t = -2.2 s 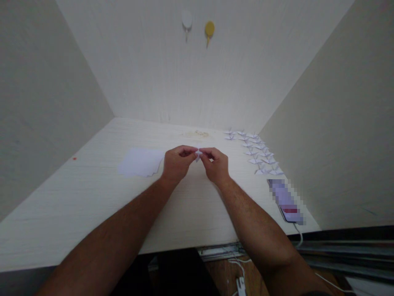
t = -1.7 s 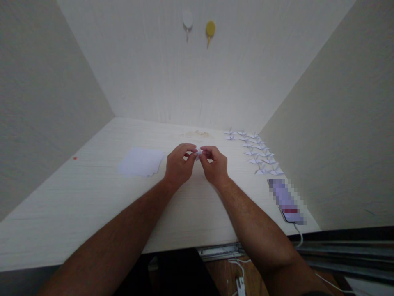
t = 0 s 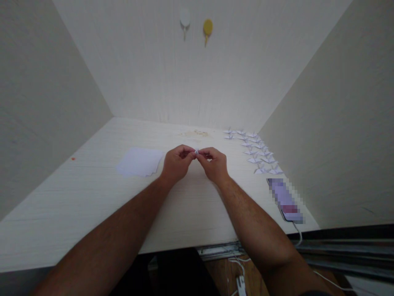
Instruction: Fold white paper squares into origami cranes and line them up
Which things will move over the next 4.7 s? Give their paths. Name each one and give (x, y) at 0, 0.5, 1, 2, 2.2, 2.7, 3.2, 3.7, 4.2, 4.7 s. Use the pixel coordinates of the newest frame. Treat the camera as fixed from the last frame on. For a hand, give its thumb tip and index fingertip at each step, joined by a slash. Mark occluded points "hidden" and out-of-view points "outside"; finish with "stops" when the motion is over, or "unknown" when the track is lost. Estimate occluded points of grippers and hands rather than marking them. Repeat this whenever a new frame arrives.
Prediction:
white origami paper crane: (196, 152) (198, 152) (197, 153) (197, 157) (197, 159) (197, 162) (197, 162) (196, 163) (190, 153) (192, 158)
left hand: (196, 153)/(195, 153) (196, 153)/(196, 152) (194, 153)/(195, 155) (197, 155)/(194, 155) (197, 157)/(195, 157) (199, 161)/(195, 160) (199, 158)/(195, 159) (197, 160)/(193, 161) (190, 152)/(186, 151) (192, 154)/(188, 154)

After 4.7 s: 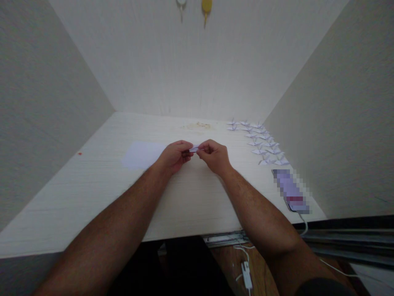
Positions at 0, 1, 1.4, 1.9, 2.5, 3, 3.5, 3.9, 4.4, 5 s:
white origami paper crane: (194, 150) (197, 147) (199, 147) (199, 147) (199, 147) (199, 147) (199, 146) (197, 146) (199, 144) (201, 141)
left hand: (194, 146)/(190, 146) (200, 152)/(196, 147) (201, 150)/(195, 148) (201, 149)/(196, 149) (201, 149)/(198, 152) (200, 149)/(198, 151) (199, 149)/(198, 150) (199, 150)/(197, 149) stops
right hand: (197, 151)/(198, 150) (200, 150)/(201, 150) (200, 147)/(205, 142) (200, 149)/(202, 148) (200, 148)/(202, 147) (201, 146)/(202, 147) (202, 147)/(201, 148) (204, 144)/(203, 144) (199, 146)/(203, 145) (201, 145)/(208, 140)

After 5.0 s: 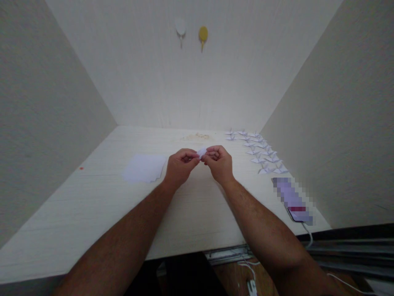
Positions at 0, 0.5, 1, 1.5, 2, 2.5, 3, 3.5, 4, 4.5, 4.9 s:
white origami paper crane: (202, 153) (200, 155) (198, 158) (198, 159) (198, 162) (196, 159) (198, 158) stops
left hand: (200, 159)/(197, 157) (198, 159)/(195, 157) (200, 161)/(198, 158) (200, 163)/(197, 161) (201, 166)/(197, 165) (202, 162)/(196, 162) (201, 161)/(198, 160) stops
right hand: (202, 156)/(208, 151) (201, 158)/(206, 150) (200, 161)/(203, 154) (201, 161)/(201, 156) (201, 162)/(201, 163) (202, 161)/(201, 163) (199, 160)/(200, 159) (199, 160)/(201, 161) stops

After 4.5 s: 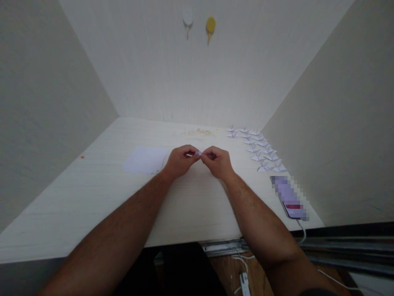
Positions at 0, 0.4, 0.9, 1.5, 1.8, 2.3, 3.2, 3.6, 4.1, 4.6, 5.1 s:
white origami paper crane: (199, 153) (200, 154) (205, 177) (211, 196) (210, 190) (207, 186) (207, 186) (209, 186) (209, 187) (209, 187) (208, 178)
left hand: (201, 156)/(200, 155) (203, 153)/(200, 153) (209, 177)/(204, 178) (211, 194)/(208, 195) (210, 192)/(209, 193) (207, 187)/(206, 189) (209, 192)/(207, 185) (210, 191)/(208, 187) (209, 185)/(205, 186) (208, 185)/(206, 187) (208, 175)/(205, 176)
right hand: (201, 155)/(203, 158) (200, 154)/(203, 156) (207, 176)/(208, 179) (213, 193)/(213, 197) (212, 192)/(213, 197) (211, 188)/(211, 192) (210, 190)/(210, 191) (212, 186)/(213, 188) (209, 187)/(211, 185) (209, 186)/(212, 186) (205, 173)/(209, 175)

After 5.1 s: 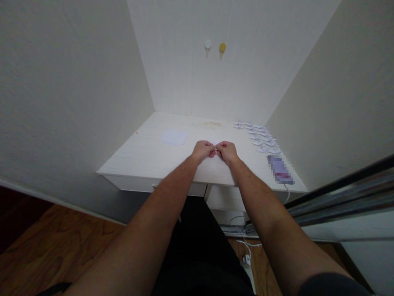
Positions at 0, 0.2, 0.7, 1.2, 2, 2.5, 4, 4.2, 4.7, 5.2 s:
white origami paper crane: (216, 150) (214, 148) (213, 148) (212, 149) (209, 135) (209, 133) (207, 130) (209, 132) (206, 132) (207, 135)
left hand: (216, 147)/(214, 148) (215, 147)/(212, 147) (214, 150)/(211, 149) (213, 153)/(211, 151) (210, 134)/(207, 133) (210, 131)/(207, 134) (208, 131)/(207, 132) (208, 131)/(208, 133) (208, 131)/(207, 131) (208, 133)/(207, 135)
right hand: (214, 145)/(217, 147) (213, 144)/(216, 146) (211, 149)/(216, 149) (211, 152)/(216, 151) (208, 134)/(209, 133) (209, 132)/(211, 133) (206, 133)/(208, 132) (206, 134)/(207, 132) (208, 131)/(207, 133) (208, 134)/(209, 137)

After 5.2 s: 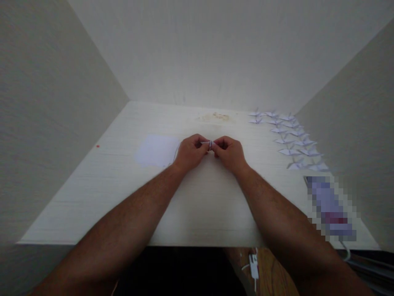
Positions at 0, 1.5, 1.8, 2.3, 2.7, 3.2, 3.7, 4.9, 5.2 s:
left hand: (212, 144)/(210, 145) (211, 146)/(206, 148) (210, 144)/(210, 135) (212, 143)/(208, 144) (210, 141)/(206, 142) (209, 140)/(207, 143) (208, 144)/(205, 145) (207, 141)/(199, 145) (207, 139)/(199, 144)
right hand: (212, 145)/(214, 148) (209, 151)/(211, 143) (212, 147)/(215, 146) (215, 144)/(219, 144) (217, 142)/(221, 142) (211, 148)/(214, 147) (209, 144)/(214, 145) (209, 150)/(212, 153) (208, 147)/(212, 150)

